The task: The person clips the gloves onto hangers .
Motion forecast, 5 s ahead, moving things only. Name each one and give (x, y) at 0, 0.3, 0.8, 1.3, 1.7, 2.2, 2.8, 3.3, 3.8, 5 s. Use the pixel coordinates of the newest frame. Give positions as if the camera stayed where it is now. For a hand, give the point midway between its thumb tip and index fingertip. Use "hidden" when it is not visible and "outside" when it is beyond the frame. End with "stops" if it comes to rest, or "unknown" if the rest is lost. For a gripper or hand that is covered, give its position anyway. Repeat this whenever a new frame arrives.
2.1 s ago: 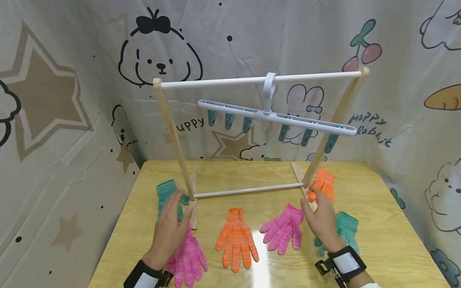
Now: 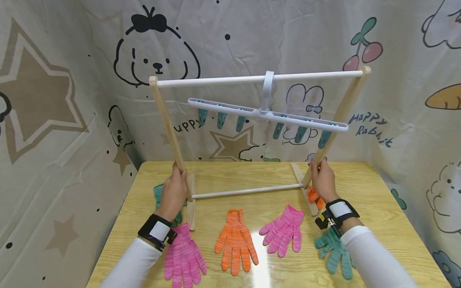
left hand: (181, 166) (182, 166) (182, 167) (182, 167) (182, 167) (182, 168) (182, 167) (182, 167) (181, 168) (197, 194)
right hand: (305, 161) (305, 163) (306, 166) (308, 171) (309, 174) (310, 176) (310, 175) (308, 175) (310, 175) (289, 213)

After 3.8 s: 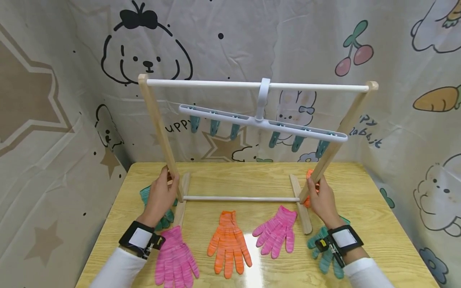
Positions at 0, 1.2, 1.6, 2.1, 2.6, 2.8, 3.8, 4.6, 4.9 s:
orange knit glove: (229, 241) (229, 241) (229, 241) (229, 241) (229, 241) (230, 241) (229, 244) (230, 230) (227, 224)
left hand: (173, 169) (189, 197) (203, 209) (214, 218) (220, 226) (219, 228) (220, 233) (220, 221) (216, 216)
right hand: (303, 175) (282, 214) (267, 226) (254, 241) (250, 243) (250, 242) (252, 239) (254, 235) (255, 233)

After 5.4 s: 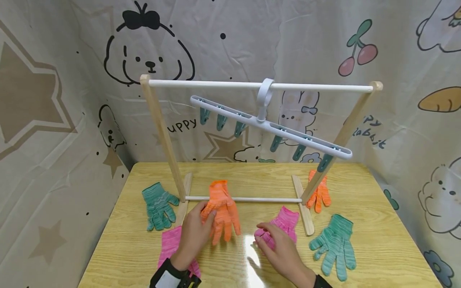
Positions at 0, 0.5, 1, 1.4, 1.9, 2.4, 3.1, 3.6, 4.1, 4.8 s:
orange knit glove: (222, 209) (214, 199) (209, 192) (207, 189) (202, 188) stops
left hand: (211, 204) (204, 197) (199, 192) (198, 189) (195, 188) stops
right hand: (250, 228) (243, 222) (237, 207) (228, 191) (207, 165) (201, 142) (198, 124) (194, 126) (195, 129) (191, 135)

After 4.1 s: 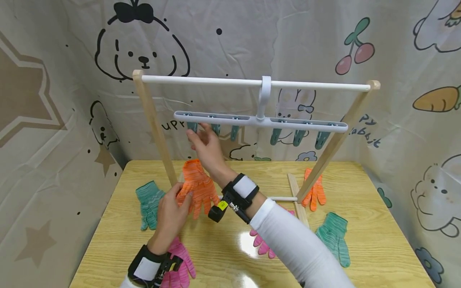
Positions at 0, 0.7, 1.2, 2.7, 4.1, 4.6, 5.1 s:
left hand: (188, 188) (187, 188) (187, 187) (181, 185) stops
right hand: (190, 127) (186, 133) (179, 138) (179, 139) stops

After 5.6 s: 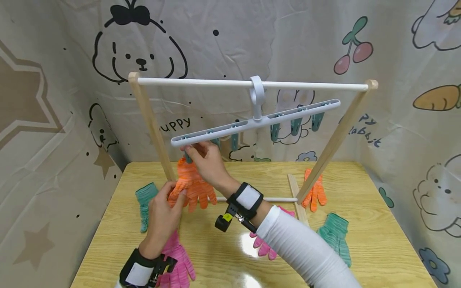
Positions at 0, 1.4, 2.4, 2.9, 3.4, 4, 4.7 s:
left hand: (181, 186) (181, 189) (180, 192) (181, 197) (182, 202) (187, 216) (192, 227)
right hand: (181, 145) (205, 166) (213, 185) (217, 193) (220, 201) (223, 213) (230, 225)

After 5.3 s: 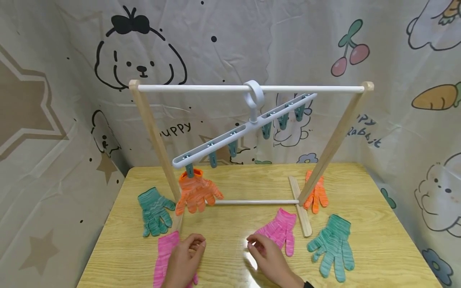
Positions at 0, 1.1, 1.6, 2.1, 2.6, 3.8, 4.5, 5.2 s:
pink knit glove: (278, 231) (278, 231) (278, 231) (277, 232) (279, 233) (276, 227) (273, 214) (263, 205)
left hand: (203, 237) (223, 249) (231, 253) (235, 254) (233, 255) (232, 242) (229, 230) (217, 208)
right hand: (242, 239) (267, 229) (279, 222) (281, 229) (283, 230) (278, 222) (273, 212) (263, 204)

